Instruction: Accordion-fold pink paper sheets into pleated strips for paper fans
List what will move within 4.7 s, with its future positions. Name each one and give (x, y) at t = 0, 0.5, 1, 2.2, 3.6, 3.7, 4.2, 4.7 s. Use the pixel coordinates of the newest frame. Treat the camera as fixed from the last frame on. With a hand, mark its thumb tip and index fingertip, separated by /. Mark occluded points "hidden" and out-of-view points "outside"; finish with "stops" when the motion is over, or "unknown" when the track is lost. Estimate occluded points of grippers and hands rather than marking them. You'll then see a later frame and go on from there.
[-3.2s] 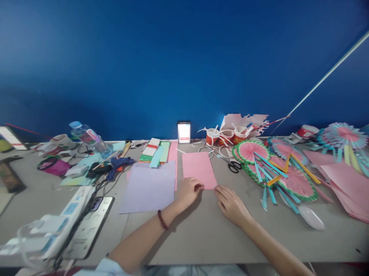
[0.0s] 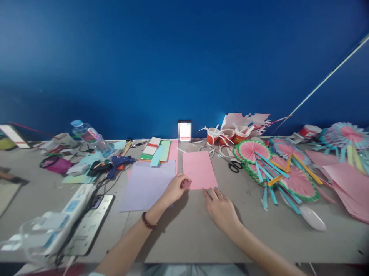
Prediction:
left hand: (188, 187)/(190, 183) (199, 202)/(203, 194) (199, 203)/(203, 191) (199, 203)/(202, 191) (197, 205)/(199, 189) (195, 203)/(198, 188) (188, 190)/(192, 190) (189, 184)/(191, 184)
right hand: (211, 201)/(204, 190) (210, 201)/(204, 190) (210, 200)/(204, 189) (215, 200)/(208, 191) (215, 199)/(206, 191) (216, 198)/(206, 191) (213, 188)/(210, 187) (212, 187)/(210, 190)

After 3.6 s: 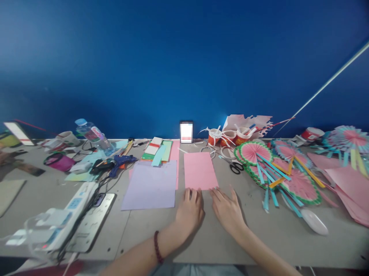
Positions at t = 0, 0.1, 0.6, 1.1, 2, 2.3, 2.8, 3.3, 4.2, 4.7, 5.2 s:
pink paper sheet with blue edge strips: (200, 170) (200, 170) (199, 171) (199, 169) (202, 192) (208, 192) (201, 197) (199, 191) (197, 186) stops
left hand: (198, 206)/(200, 190) (196, 203)/(199, 189) (189, 190)/(193, 191) (190, 185)/(192, 184) (186, 181)/(180, 188) (185, 181)/(183, 188) (185, 172)/(184, 175) (187, 166)/(186, 167) (183, 164)/(185, 161) (182, 163)/(185, 161) (195, 164)/(194, 168)
right hand: (216, 200)/(207, 192) (217, 199)/(208, 192) (215, 189)/(211, 188) (213, 188)/(211, 191) (190, 167)/(187, 165) (200, 162)/(200, 162) (211, 167)/(210, 166) (210, 163)/(211, 165) (209, 159)/(208, 162) (206, 159)/(206, 160) (202, 163)/(204, 164)

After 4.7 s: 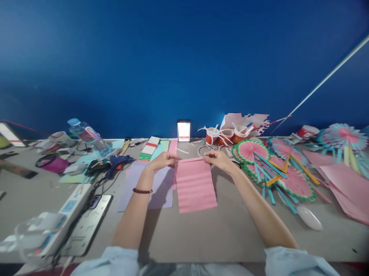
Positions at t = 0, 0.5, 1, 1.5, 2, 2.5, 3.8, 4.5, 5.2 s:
pink paper sheet with blue edge strips: (195, 185) (195, 188) (195, 188) (195, 188) (197, 182) (196, 178) (193, 169) stops
left hand: (179, 162)/(183, 161) (193, 163)/(192, 167) (193, 164)/(192, 169) (193, 163)/(193, 167) (185, 161)/(183, 163) (181, 157)/(182, 155) (183, 188)/(186, 190) (189, 184)/(191, 186) (197, 186)/(197, 185)
right hand: (203, 158)/(204, 159) (200, 162)/(202, 164) (199, 162)/(199, 164) (199, 161)/(198, 165) (205, 156)/(203, 157) (208, 156)/(204, 151) (211, 185)/(209, 187) (210, 182)/(207, 184) (211, 182)/(208, 184)

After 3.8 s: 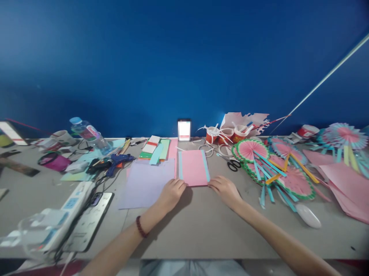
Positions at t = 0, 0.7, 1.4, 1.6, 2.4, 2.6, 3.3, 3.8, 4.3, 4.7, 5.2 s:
pink paper sheet with blue edge strips: (193, 167) (192, 167) (192, 165) (192, 165) (198, 164) (195, 168) (198, 174) (201, 175) (200, 175) (205, 172) (199, 170)
left hand: (182, 186)/(186, 188) (189, 182)/(191, 184) (197, 184)/(197, 183) (204, 185)/(204, 185) (204, 162)/(205, 161) (203, 158)/(204, 159) (202, 159)/(201, 162) (203, 159)/(202, 161) (201, 158)/(201, 161) (201, 159)/(202, 160) (200, 159)/(200, 163)
right hand: (211, 183)/(208, 185) (210, 180)/(206, 182) (210, 180)/(208, 182) (210, 180)/(208, 182) (207, 160)/(206, 158) (205, 156)/(204, 151) (202, 157)/(204, 157) (204, 157)/(206, 160) (203, 157)/(202, 157) (207, 153)/(206, 155) (207, 154)/(205, 154)

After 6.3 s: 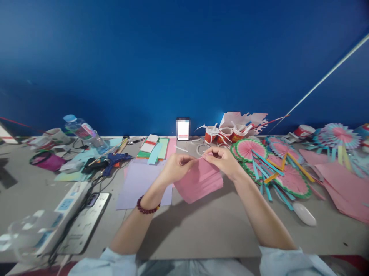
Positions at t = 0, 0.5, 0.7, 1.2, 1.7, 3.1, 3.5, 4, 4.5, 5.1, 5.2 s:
left hand: (197, 161)/(199, 166) (197, 162)/(200, 166) (197, 163)/(199, 169) (195, 162)/(197, 167) (195, 162)/(198, 163) (193, 161)/(194, 164) (197, 163)/(198, 164) (194, 160)/(195, 159) (194, 160)/(195, 161) (196, 160)/(196, 153) (195, 159)/(194, 152)

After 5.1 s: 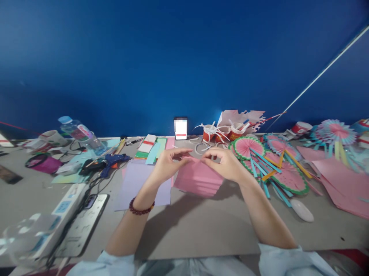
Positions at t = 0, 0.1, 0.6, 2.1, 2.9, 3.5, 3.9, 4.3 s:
pink paper sheet with blue edge strips: (198, 177) (195, 181) (197, 179) (196, 178) (197, 171) (195, 166) (187, 167) (185, 164)
left hand: (193, 159)/(193, 152) (192, 158)/(192, 151) (192, 158)/(190, 154) (194, 157)/(193, 146) (200, 162)/(200, 154) (195, 167)/(197, 155) (205, 186)/(201, 180) (195, 173)/(195, 175)
right hand: (203, 159)/(201, 162) (203, 159)/(202, 163) (203, 160)/(201, 163) (198, 159)/(197, 161) (202, 152)/(199, 149) (203, 153)/(200, 151) (213, 158)/(208, 158) (207, 165)/(204, 163)

